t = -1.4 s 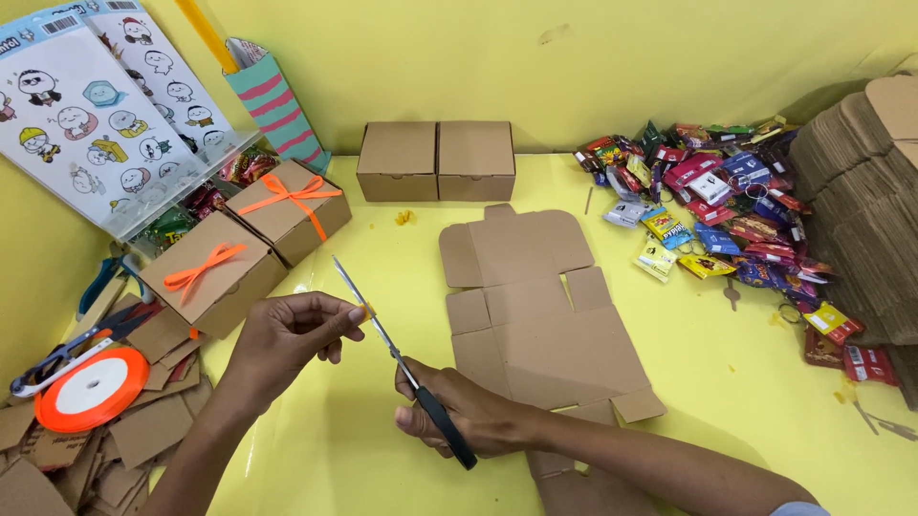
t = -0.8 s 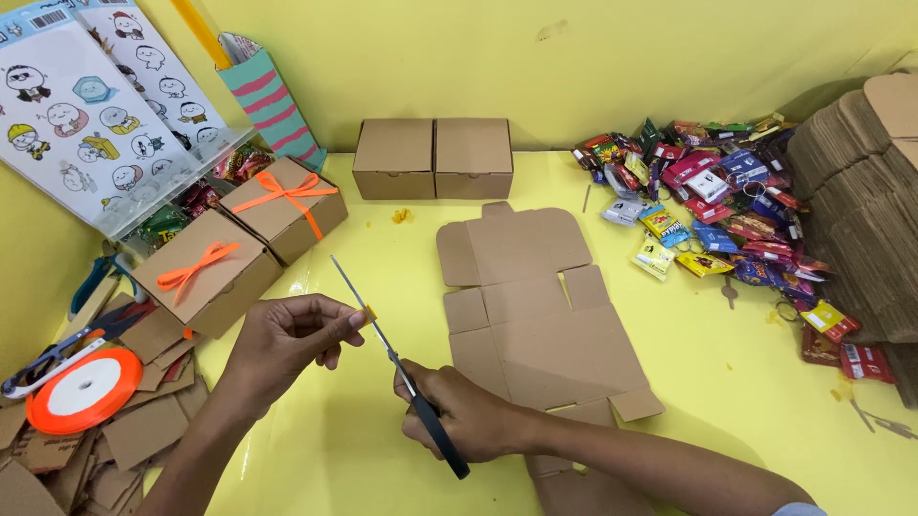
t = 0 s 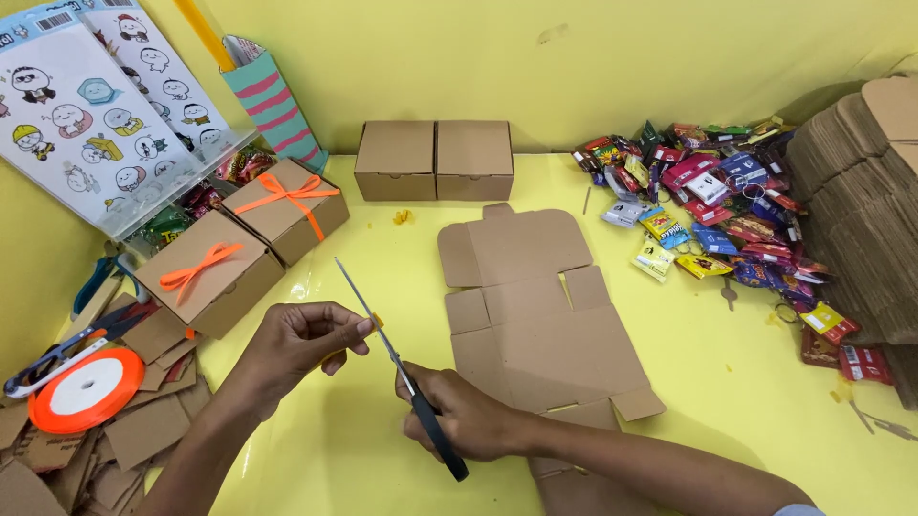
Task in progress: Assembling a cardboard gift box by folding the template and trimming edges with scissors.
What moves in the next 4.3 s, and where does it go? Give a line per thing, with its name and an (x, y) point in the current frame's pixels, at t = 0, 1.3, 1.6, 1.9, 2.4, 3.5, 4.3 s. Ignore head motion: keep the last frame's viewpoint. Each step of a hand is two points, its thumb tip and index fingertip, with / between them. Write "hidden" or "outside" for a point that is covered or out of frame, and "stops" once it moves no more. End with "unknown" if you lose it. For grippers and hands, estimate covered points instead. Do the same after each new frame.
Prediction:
rolled yellow paper tube: (344, 344) (331, 341) (329, 328) (326, 322) (326, 328) (338, 336) (339, 338)
left hand: (372, 324)/(369, 340) (359, 311)/(364, 324) (353, 305)/(358, 316) (350, 312)/(353, 305) (345, 311)/(346, 316) (358, 324)/(355, 333) (359, 327)/(356, 336)
right hand: (409, 425)/(416, 406) (387, 425)/(422, 403) (392, 420)/(413, 412) (390, 419)/(413, 413) (382, 435)/(411, 417) (378, 421)/(411, 412) (379, 423)/(409, 413)

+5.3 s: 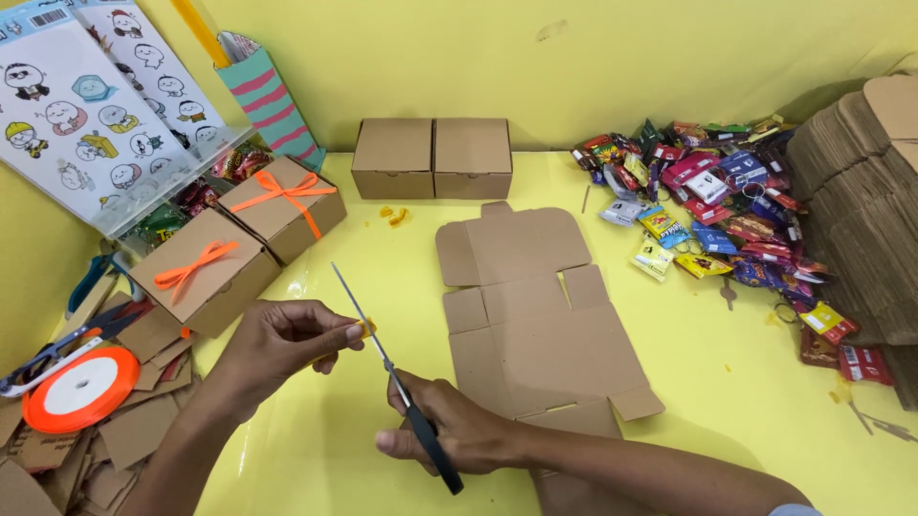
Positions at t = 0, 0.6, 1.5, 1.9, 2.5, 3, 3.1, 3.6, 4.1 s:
rolled yellow paper tube: (337, 344) (337, 351) (333, 338) (316, 336) (321, 346) (315, 351) stops
left hand: (358, 334)/(359, 341) (364, 332)/(366, 341) (357, 317)/(356, 330) (346, 314)/(351, 307) (348, 330)/(350, 330) (346, 330)/(350, 332) (345, 332)/(349, 333) (348, 334)/(352, 336) (355, 334)/(358, 337)
right hand: (374, 441)/(408, 415) (408, 436)/(412, 413) (384, 427)/(412, 405) (381, 438)/(411, 418) (375, 433)/(408, 417) (374, 436)/(404, 417) (394, 441)/(405, 420) (372, 447)/(407, 416) (411, 438)/(407, 413)

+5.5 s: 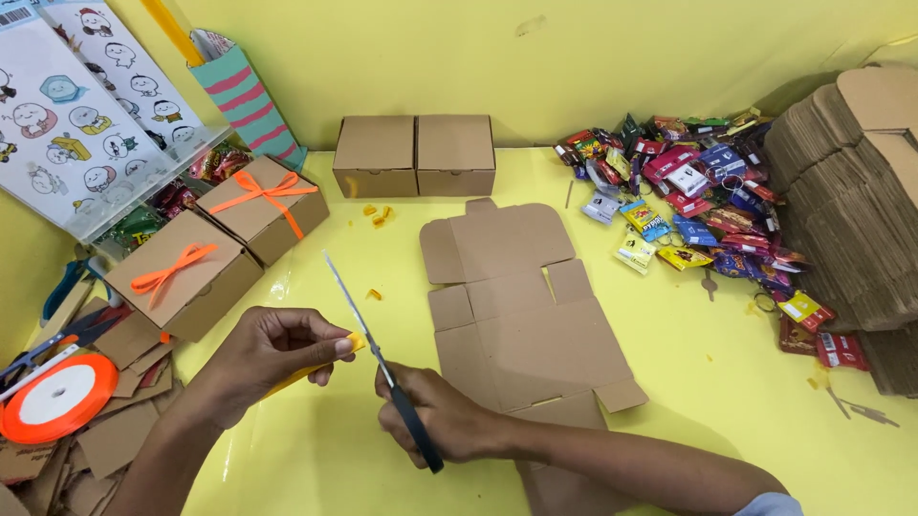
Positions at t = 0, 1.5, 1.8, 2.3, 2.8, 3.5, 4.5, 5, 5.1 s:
black-handled scissors: (380, 358) (299, 377) stops
rolled yellow paper tube: (307, 370) (267, 307) (280, 317) (291, 317) (278, 325) stops
left hand: (347, 348)/(346, 355) (290, 300)/(299, 284) (302, 311)/(313, 294) (306, 311)/(314, 299) (310, 170)/(307, 157) (304, 154)/(311, 150) (467, 384)/(451, 332) (479, 418)/(465, 338) (485, 425)/(466, 336)
right hand: (396, 421)/(393, 396) (321, 408)/(305, 372) (321, 395)/(333, 407) (497, 295)/(506, 297) (497, 295)/(505, 294) (501, 293)/(504, 295) (575, 292)/(569, 297) (595, 314)/(594, 302) (598, 321)/(596, 301)

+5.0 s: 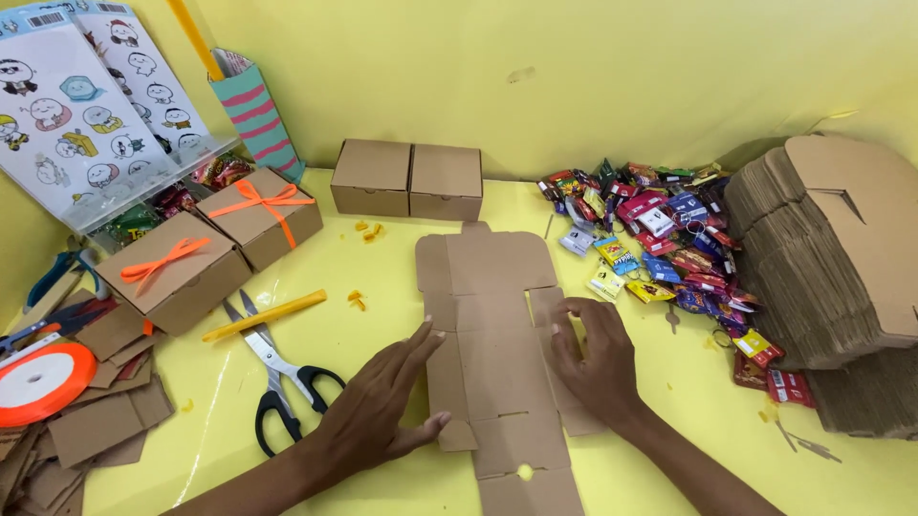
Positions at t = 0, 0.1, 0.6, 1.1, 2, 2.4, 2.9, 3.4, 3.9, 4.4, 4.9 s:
cardboard box template: (502, 371) (501, 369) (484, 375) (483, 371) (484, 371) (485, 369) (484, 361) stops
left hand: (448, 416)/(440, 338) (453, 422)/(441, 336) (458, 444)/(468, 346) (473, 412)/(484, 347) (447, 469)/(454, 408) (441, 422)/(458, 397) (439, 396)/(448, 367) (436, 393)/(454, 357) (438, 392)/(443, 374) (448, 399)/(447, 387) (447, 396)/(451, 393)
right hand: (562, 327)/(561, 316) (564, 334)/(563, 316) (557, 401)/(538, 369) (529, 407)/(527, 397) (548, 405)/(519, 401) (552, 393)/(527, 403) (543, 390)/(540, 352) (537, 389)/(534, 345) (527, 395)/(515, 367) (520, 399)/(509, 394) (519, 397)/(508, 396)

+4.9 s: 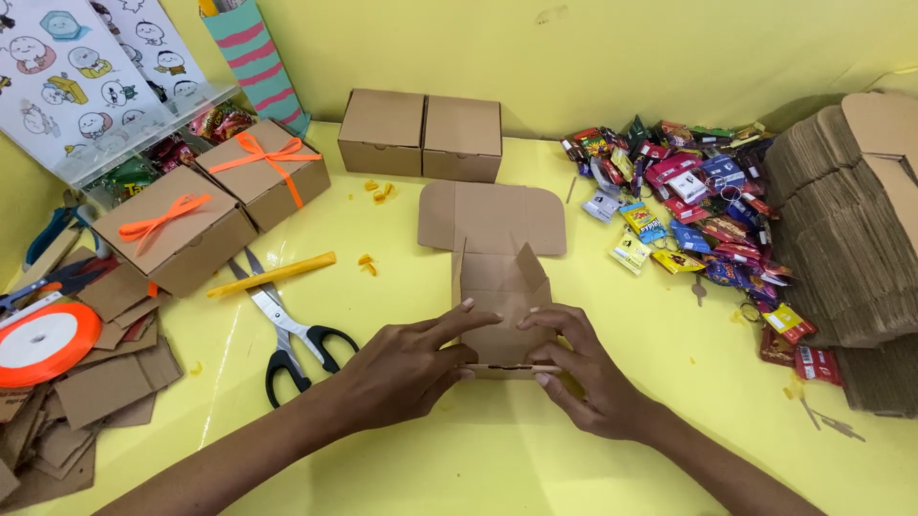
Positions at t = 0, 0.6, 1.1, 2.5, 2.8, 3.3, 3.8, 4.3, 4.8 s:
cardboard box template: (502, 331) (503, 328) (527, 326) stops
thin yellow paper strip: (366, 262) (366, 262) (372, 263) (490, 269) (488, 268) (487, 265) (486, 258) (478, 249) (476, 261)
left hand: (464, 368)/(467, 365) (486, 368)/(474, 365) (363, 270)/(367, 272) (484, 274)/(482, 273) (482, 270)/(476, 264) (484, 268)/(486, 266) (475, 257)/(471, 259) (452, 247)/(449, 250) (444, 251)/(444, 251)
right hand: (540, 372)/(528, 369) (527, 369)/(520, 368) (557, 384)/(543, 377) (489, 275)/(489, 261) (483, 270)/(481, 257) (489, 266)/(493, 268) (496, 261)/(500, 253) (498, 259)/(496, 254) (495, 260)/(490, 263)

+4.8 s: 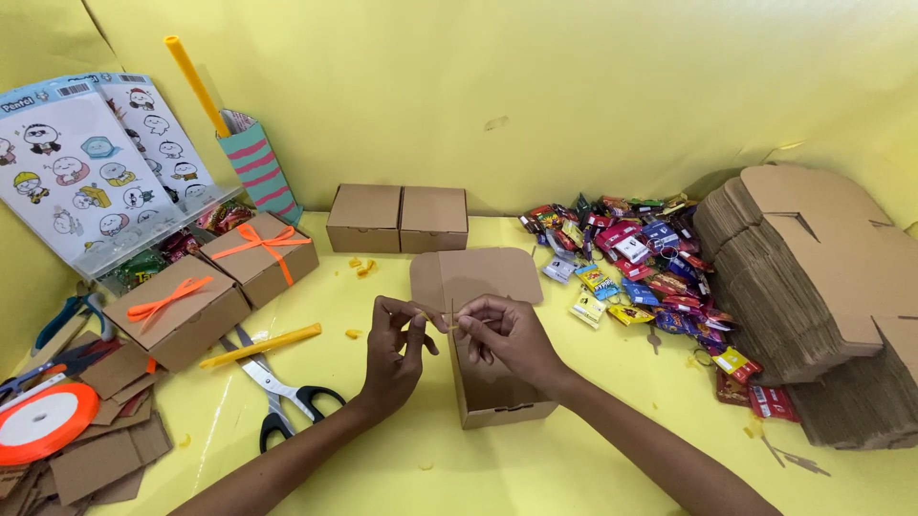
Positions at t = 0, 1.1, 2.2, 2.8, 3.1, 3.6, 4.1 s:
thin yellow paper strip: (446, 321) (460, 319) (458, 328) (443, 315) (438, 310) (426, 304) (460, 321)
left hand: (419, 315)/(419, 315) (447, 321)/(445, 330) (458, 337)/(466, 320) (427, 312)/(429, 314) (414, 304)/(416, 306) (385, 296)/(393, 295) (459, 337)/(462, 324)
right hand: (464, 321)/(461, 324) (475, 316)/(467, 315) (463, 314)/(470, 348) (466, 324)/(465, 321) stops

